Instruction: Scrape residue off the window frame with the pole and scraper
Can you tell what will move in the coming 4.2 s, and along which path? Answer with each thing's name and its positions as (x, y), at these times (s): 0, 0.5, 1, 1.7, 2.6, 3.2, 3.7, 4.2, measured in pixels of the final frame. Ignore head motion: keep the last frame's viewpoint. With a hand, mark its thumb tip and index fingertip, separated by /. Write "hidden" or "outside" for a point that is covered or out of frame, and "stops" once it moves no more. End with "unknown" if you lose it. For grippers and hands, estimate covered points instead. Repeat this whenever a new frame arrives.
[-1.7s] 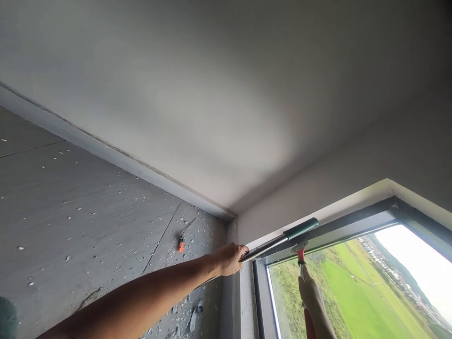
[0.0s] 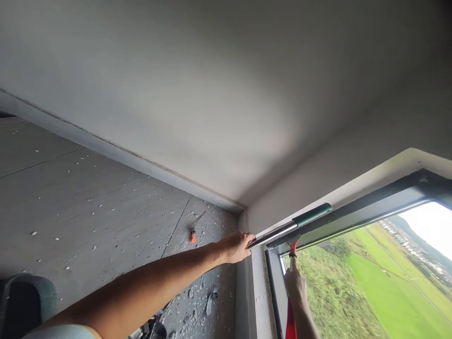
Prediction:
red-handled scraper: (292, 276) (283, 275) (276, 278) (272, 282) (261, 283) (256, 280) (276, 284) (268, 289)
right hand: (291, 268)/(294, 257) (283, 269)/(288, 259) (275, 273)/(279, 262) (272, 274)/(276, 263) (262, 272)/(271, 265) (257, 267)/(258, 266) (270, 278)/(273, 281) (266, 272)/(265, 275)

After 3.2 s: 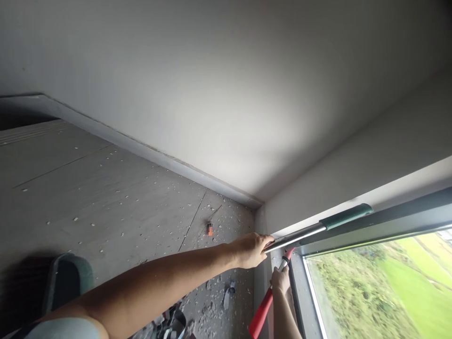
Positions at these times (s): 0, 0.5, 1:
red-handled scraper: (277, 281) (301, 289) (291, 293)
right hand: (277, 267)/(278, 266) (292, 280)/(296, 285) (288, 274)/(287, 277)

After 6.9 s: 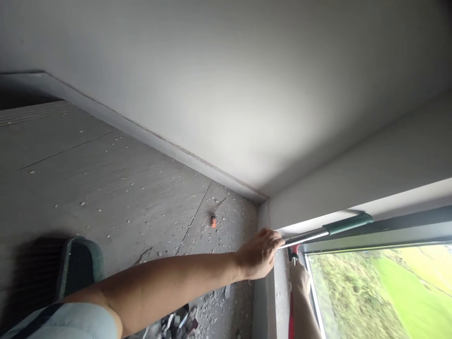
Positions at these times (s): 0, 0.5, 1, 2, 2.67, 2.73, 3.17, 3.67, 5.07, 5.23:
red-handled scraper: (294, 278) (288, 281) (289, 278) (286, 280) (282, 279) (284, 282) (282, 284) (281, 286) (268, 279) (264, 273)
left hand: (274, 256)/(287, 245) (286, 299)/(282, 304) (288, 292)/(286, 298) (285, 293)/(284, 297) (281, 297)/(281, 299) (283, 298)/(284, 300) (281, 300)/(282, 302) (276, 300)/(281, 301) (263, 291)/(261, 287) (258, 285)/(257, 280)

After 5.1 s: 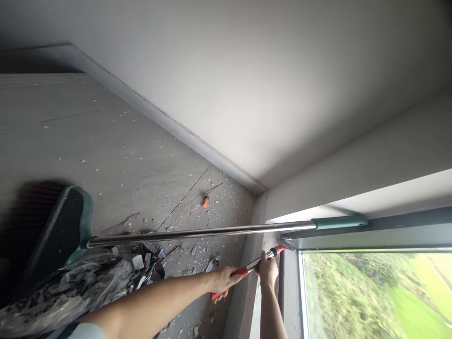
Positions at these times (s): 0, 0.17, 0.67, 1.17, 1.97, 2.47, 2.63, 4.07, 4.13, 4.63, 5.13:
red-handled scraper: (251, 266) (248, 259) (248, 252) (251, 260) (268, 268) (274, 279) (277, 274) (282, 278) (281, 278) (279, 274) (277, 273)
left hand: (242, 275)/(242, 272) (238, 267)/(239, 264) (236, 255)/(238, 254) (240, 267)/(242, 264) (257, 279)/(260, 286) (270, 292)/(275, 300) (271, 288)/(274, 299) (281, 295)/(281, 307) (281, 293)/(280, 306) (276, 280)/(276, 298) (274, 280)/(271, 296)
right hand: (263, 251)/(263, 260) (260, 247)/(259, 256) (260, 243)/(257, 251) (265, 249)/(264, 255) (276, 251)/(278, 258) (281, 255)/(282, 263) (281, 254)/(281, 262) (284, 257)/(286, 264) (284, 257)/(285, 264) (283, 254)/(283, 262) (281, 252)/(281, 261)

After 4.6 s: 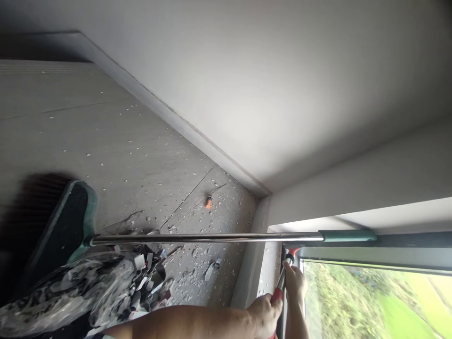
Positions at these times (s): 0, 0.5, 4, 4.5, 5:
red-handled scraper: (281, 281) (279, 279) (272, 281) stops
left hand: (279, 289)/(278, 306) (277, 288)/(272, 303) (266, 300)/(268, 306) (266, 297)/(267, 303) (265, 296)/(265, 302)

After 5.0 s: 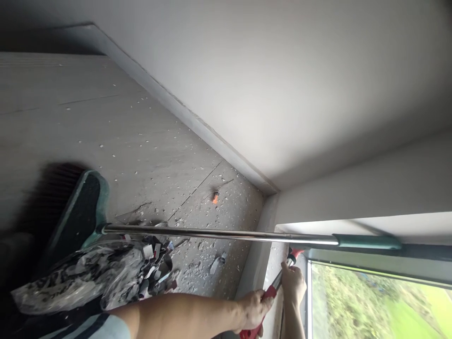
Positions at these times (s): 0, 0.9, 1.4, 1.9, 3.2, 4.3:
left hand: (271, 296)/(270, 302) (264, 303)/(269, 309) (264, 299)/(268, 305) (261, 300)/(265, 301) (267, 311)/(270, 313) (262, 302)/(265, 302)

